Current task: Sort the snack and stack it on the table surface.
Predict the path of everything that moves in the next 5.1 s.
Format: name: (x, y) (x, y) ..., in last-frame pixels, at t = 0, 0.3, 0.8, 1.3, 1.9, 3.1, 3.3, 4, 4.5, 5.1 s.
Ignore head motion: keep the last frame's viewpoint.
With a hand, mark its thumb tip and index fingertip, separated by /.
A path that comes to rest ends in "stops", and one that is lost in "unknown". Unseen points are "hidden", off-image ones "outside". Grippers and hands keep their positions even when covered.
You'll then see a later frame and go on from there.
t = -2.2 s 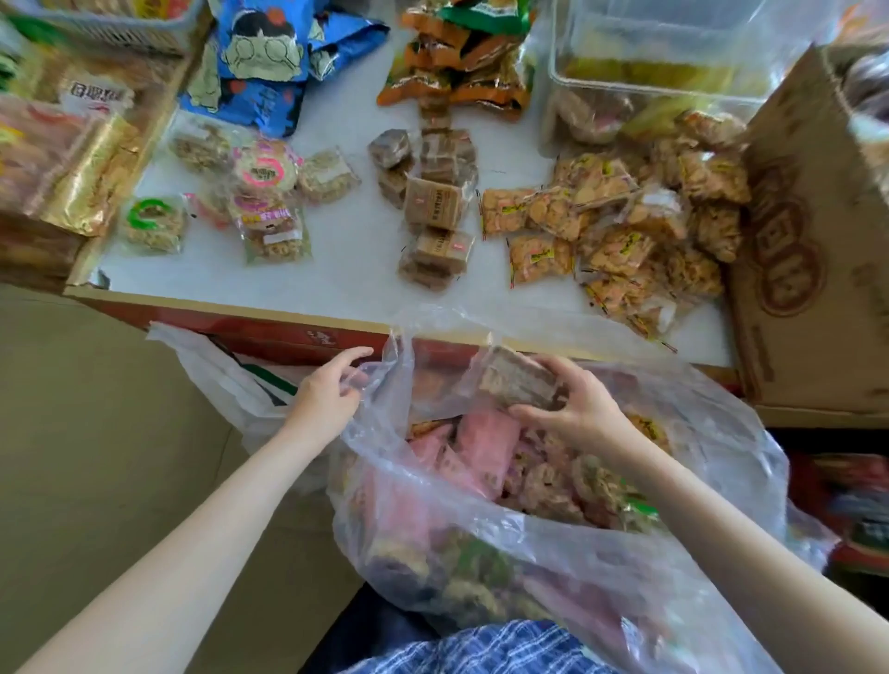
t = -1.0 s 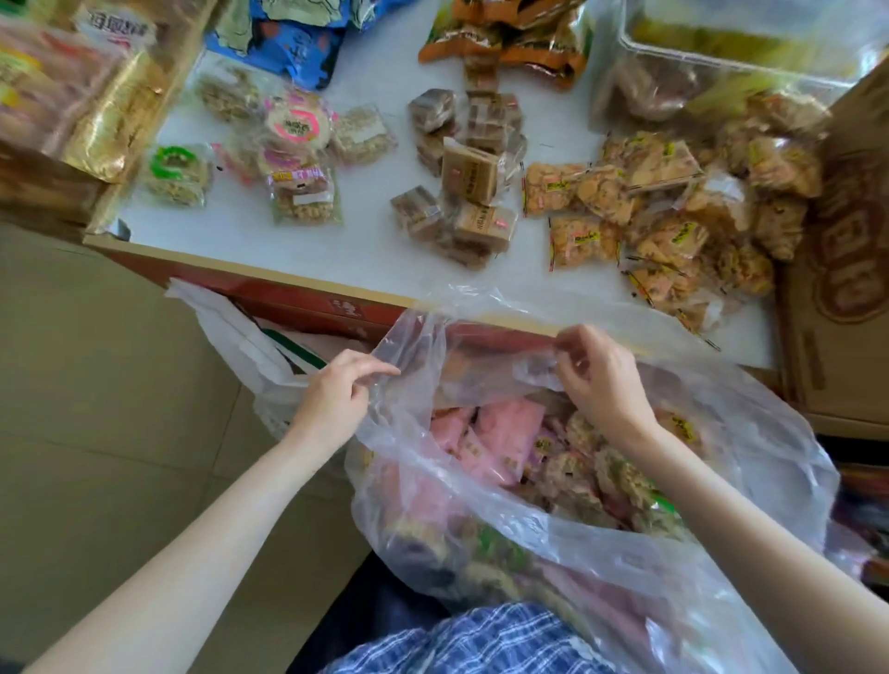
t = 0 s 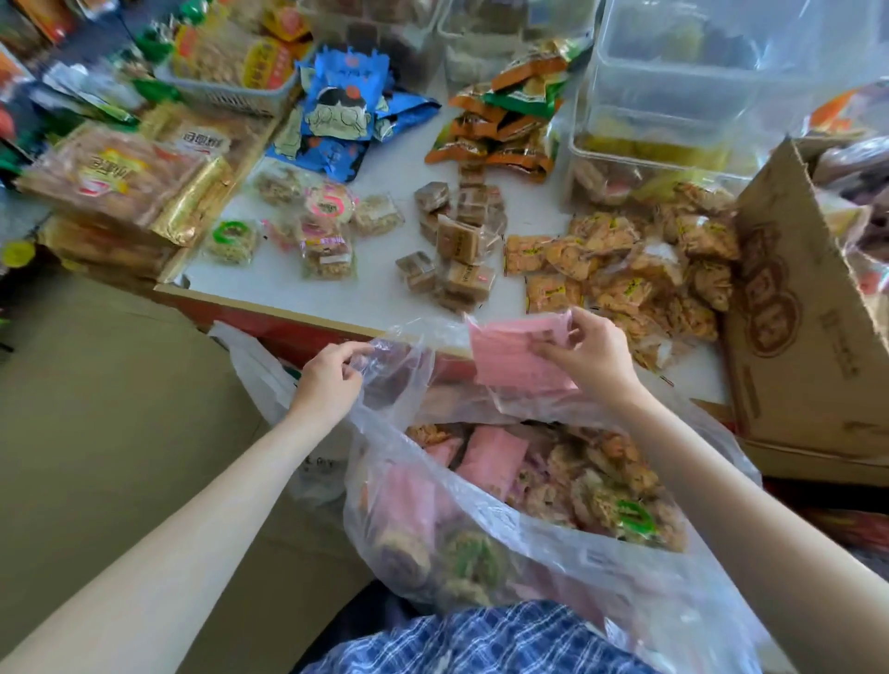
brown rectangular snack packet: (418, 271) (418, 271) (418, 271) (418, 271) (418, 271) (426, 273) (434, 275) (459, 266) stops
pink sandwich cake packet: (520, 352) (506, 301) (399, 197) (364, 194) (345, 173) (391, 185) stops
group of round grain cake packets: (322, 222) (322, 222) (322, 222) (296, 223) (279, 217) (273, 222) stops
pile of brown snack packets: (463, 233) (463, 233) (463, 233) (463, 233) (463, 233) (483, 242) (495, 241) (499, 236) (508, 235) (514, 252)
pile of orange cracker packets: (625, 267) (625, 267) (625, 267) (625, 267) (625, 267) (625, 267) (625, 267) (643, 268) (649, 268) (630, 216)
left hand: (347, 366)/(375, 346) (348, 341)/(361, 319) (305, 273)/(319, 256) (324, 271)/(333, 257) (307, 279)/(307, 265) (439, 307)/(440, 252) (442, 309)/(455, 256) (463, 321)/(491, 254) (461, 297)/(463, 232) (457, 275)/(466, 219)
right hand: (528, 344)/(558, 345) (519, 292)/(532, 294) (399, 197)/(414, 193) (354, 201)/(370, 205) (349, 179)/(358, 178) (470, 230)/(460, 214) (469, 235)/(456, 214) (540, 299)/(543, 238) (582, 278)/(568, 244) (471, 192)/(478, 190)

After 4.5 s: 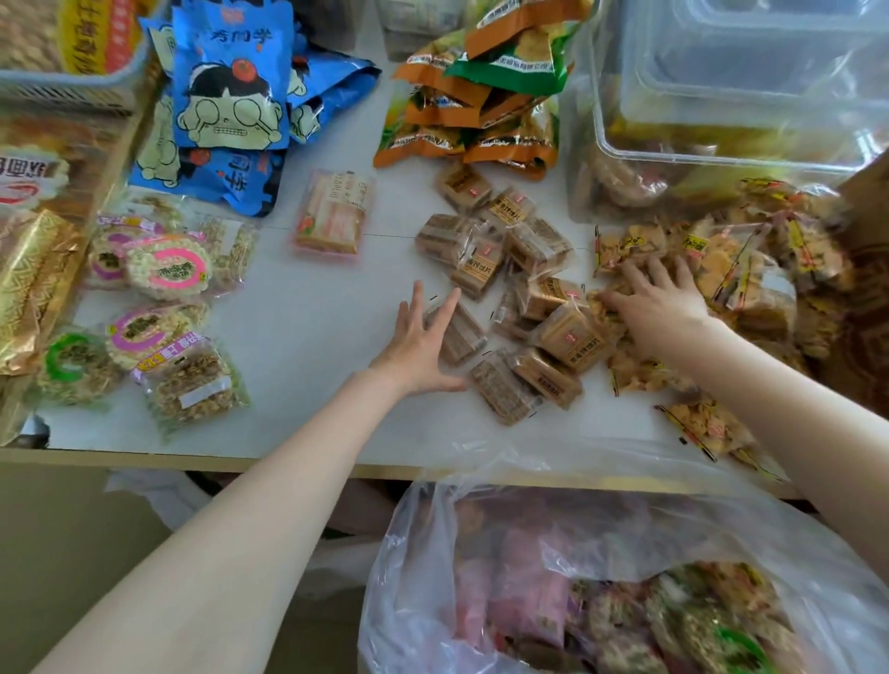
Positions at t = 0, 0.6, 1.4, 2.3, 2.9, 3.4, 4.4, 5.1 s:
large clear plastic bag: (611, 577) (611, 577) (611, 577) (631, 624) (639, 633) (624, 668) (628, 656) (646, 666)
pink sandwich cake packet: hidden hidden hidden (491, 630) (475, 640) (554, 478) (365, 271) (365, 271)
pink sandwich cake packet: (532, 581) (532, 581) (532, 581) (532, 581) (532, 581) (532, 581) (532, 581) (549, 567)
pile of brown snack packets: (521, 285) (520, 285) (539, 283) stops
pile of orange cracker packets: (722, 313) (714, 258) (717, 322) (710, 308) stops
left hand: (468, 383)/(454, 284) (455, 347)/(453, 257) (449, 362)/(449, 303) (391, 669)/(404, 547) outside/(375, 567) (372, 608)/(369, 519) (403, 598)/(389, 553) (361, 607)/(365, 538)
right hand: (630, 332)/(600, 280) (452, 213)/(457, 201) (619, 227)/(588, 242) outside (506, 626)/(498, 617) (636, 490)/(629, 491) (508, 529)/(492, 520) (590, 572)/(581, 572)

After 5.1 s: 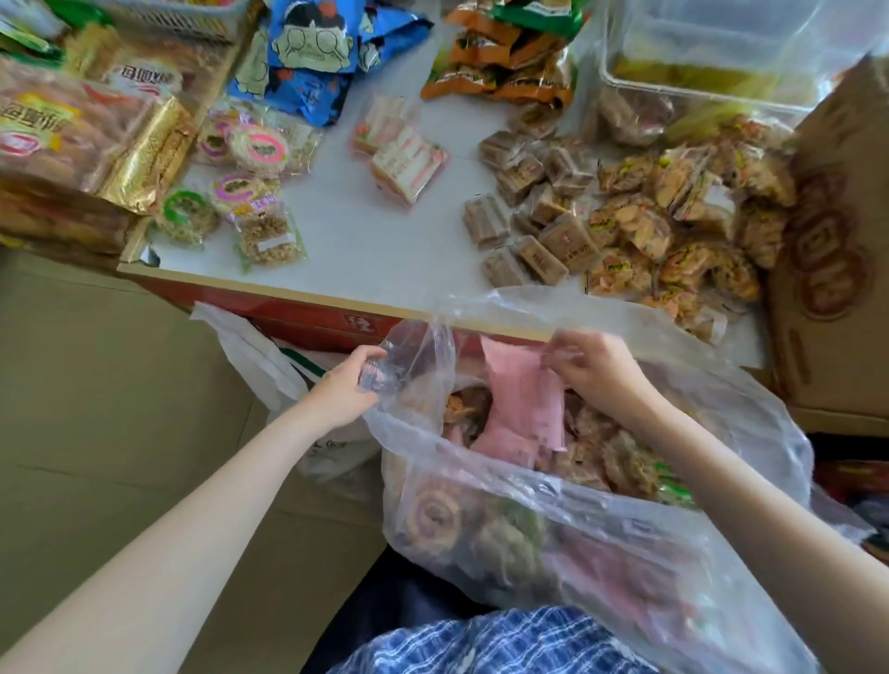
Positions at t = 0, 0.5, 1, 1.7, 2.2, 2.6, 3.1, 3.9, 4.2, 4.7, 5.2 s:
large clear plastic bag: (590, 472) (547, 470) (597, 468) (592, 485) (533, 458) (585, 464) (585, 475) (557, 461) (555, 466) (589, 466) (598, 471)
pink sandwich cake packet: (524, 392) (412, 203) (410, 232) stops
pink sandwich cake packet: (506, 447) (506, 447) (513, 426) (513, 355) (416, 172) stops
pink sandwich cake packet: hidden (453, 447) (453, 447) (453, 447) (453, 447) (453, 447) (444, 453) (462, 147) (456, 138) stops
orange cracker packet: hidden hidden hidden hidden hidden hidden hidden hidden hidden (437, 434) (641, 265)
left hand: (379, 392)/(386, 351) (385, 368)/(394, 326) (380, 373)/(401, 329) (384, 372)/(398, 330) (367, 339)/(383, 297) (414, 378)/(412, 330) (382, 403)/(399, 350) (376, 362)/(389, 309) (378, 370)/(389, 315) (362, 378)/(377, 329) (440, 335)/(457, 285)
right hand: (549, 361)/(543, 361) (467, 202)/(467, 197) (531, 449)/(497, 434) (548, 322)/(532, 304) (445, 187)/(444, 190) (547, 344)/(531, 344) (433, 469)/(453, 423) (493, 145)/(522, 139) (473, 234)/(474, 223) (435, 428)/(445, 435) (696, 266)/(677, 282)

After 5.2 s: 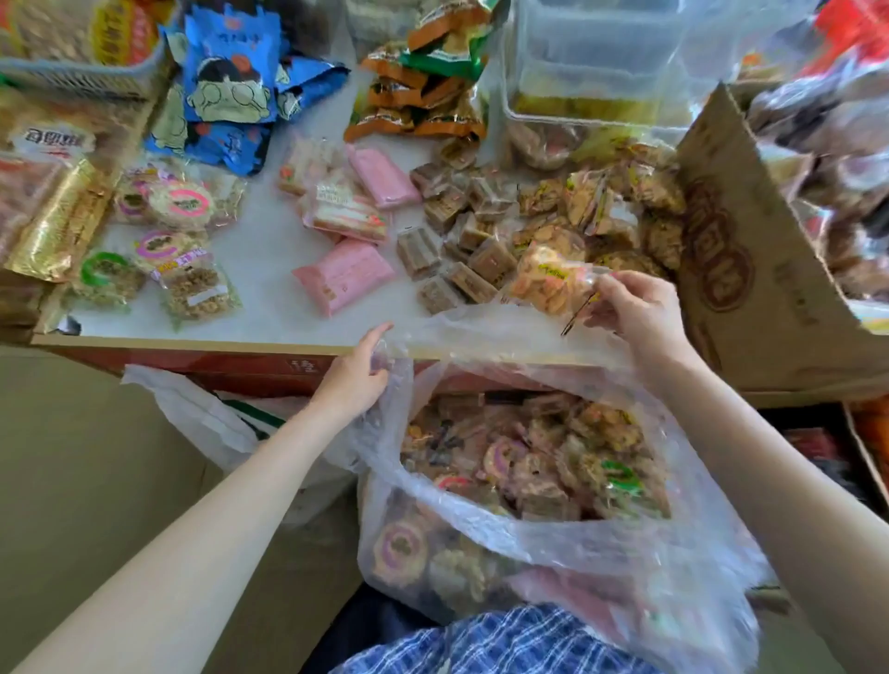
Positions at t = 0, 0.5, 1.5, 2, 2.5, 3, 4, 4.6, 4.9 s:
large clear plastic bag: (549, 479) (548, 478) (544, 494) (545, 488) (502, 472) (502, 472) (542, 484) (480, 468) (466, 462)
orange cracker packet: (553, 283) (661, 231) (675, 273) stops
round grain cake with white label: hidden hidden (555, 415) (553, 419) (367, 296) (259, 245) (259, 245) (259, 245) hidden
round grain cake with green ring: (617, 479) (617, 479) hidden hidden hidden hidden (500, 397) (280, 263) (252, 236)
left hand: (379, 370)/(391, 319) (383, 362)/(393, 318) (378, 401)/(399, 355) (375, 396)/(390, 350) (260, 398)/(272, 373) (238, 402)/(242, 381) (336, 402)/(339, 386) (268, 418)/(271, 404) (274, 400)/(277, 386)
right hand: (600, 280)/(585, 295) (659, 275)/(659, 269) (571, 479)/(545, 443) (558, 436)/(554, 421) (375, 281)/(388, 273) (272, 284)/(270, 279) (508, 371)/(519, 363) (296, 261)/(296, 261) (294, 271)/(286, 280)

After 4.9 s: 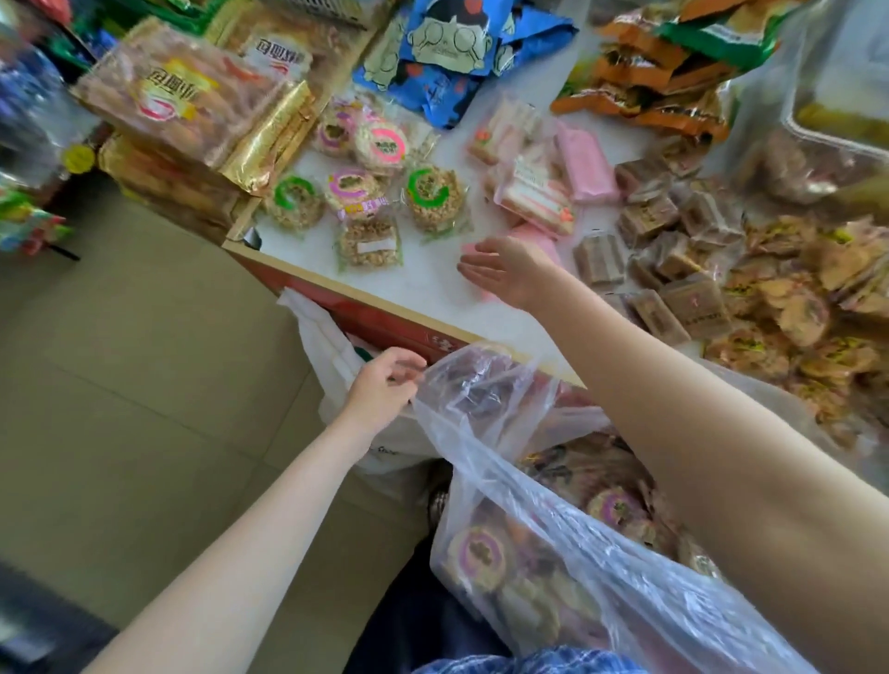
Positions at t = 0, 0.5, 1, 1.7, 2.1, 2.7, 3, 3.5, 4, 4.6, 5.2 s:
large clear plastic bag: (597, 521) (682, 566) (684, 581) (679, 592) (584, 535) (584, 535) (676, 561) (715, 602) (686, 578) (704, 586) (707, 590)
round grain cake with purple ring: (615, 510) (615, 510) (605, 502) (620, 405) (436, 272) (403, 262) stops
brown rectangular snack packet: hidden hidden (565, 532) (565, 532) (565, 532) (565, 532) (565, 532) (606, 479) (734, 248) (646, 238) (646, 238)
left hand: (418, 378)/(427, 367) (458, 464)/(469, 415) (442, 491)/(472, 442) (441, 419)/(465, 400) (384, 398)/(406, 383) (388, 395)/(410, 379) (491, 447)/(474, 397) (464, 435)/(472, 398) (465, 400)/(473, 367) (489, 426)/(503, 389) (474, 422)/(495, 380)
right hand: (476, 251)/(464, 258) (574, 583)/(566, 557) (610, 538)/(592, 479) (635, 407)/(666, 395) (445, 281)/(454, 284) (469, 280)/(447, 254) (608, 442)/(594, 433) (601, 492)/(613, 463) (790, 263)/(787, 253) (733, 404)/(708, 394) (632, 515)/(625, 479)

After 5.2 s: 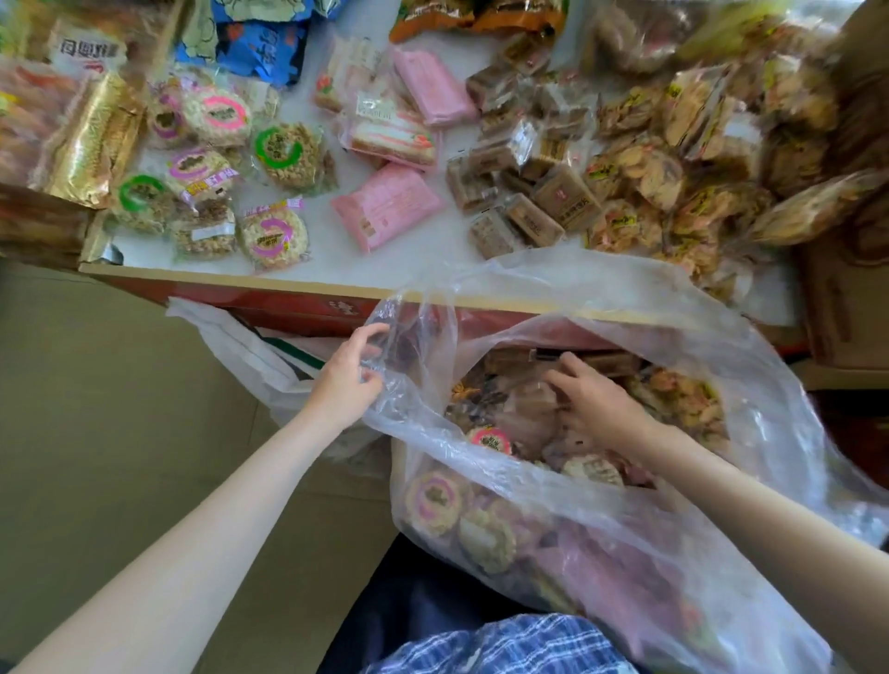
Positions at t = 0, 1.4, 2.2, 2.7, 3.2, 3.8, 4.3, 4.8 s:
large clear plastic bag: (597, 452) (587, 447) (585, 450) (602, 452) (611, 459) (539, 442) (539, 442) (597, 447)
brown rectangular snack packet: (510, 361) (514, 368) (584, 123) stops
round pale rice cake packet: hidden hidden (576, 438) (576, 438) (579, 446) (447, 243) (232, 107) (232, 107)
left hand: (378, 371)/(389, 325) (376, 356)/(379, 308) (393, 345)/(391, 295) (406, 369)/(404, 326) (405, 376)/(405, 333) (366, 323)/(369, 305) (299, 333)/(308, 308) (409, 422)/(400, 342)
right hand: (553, 414)/(541, 383) (510, 398)/(508, 347) (563, 136)/(612, 97) (564, 405)/(559, 393) (570, 471)/(561, 457) (468, 225)/(482, 217) (270, 162)/(280, 173) (531, 399)/(526, 387)

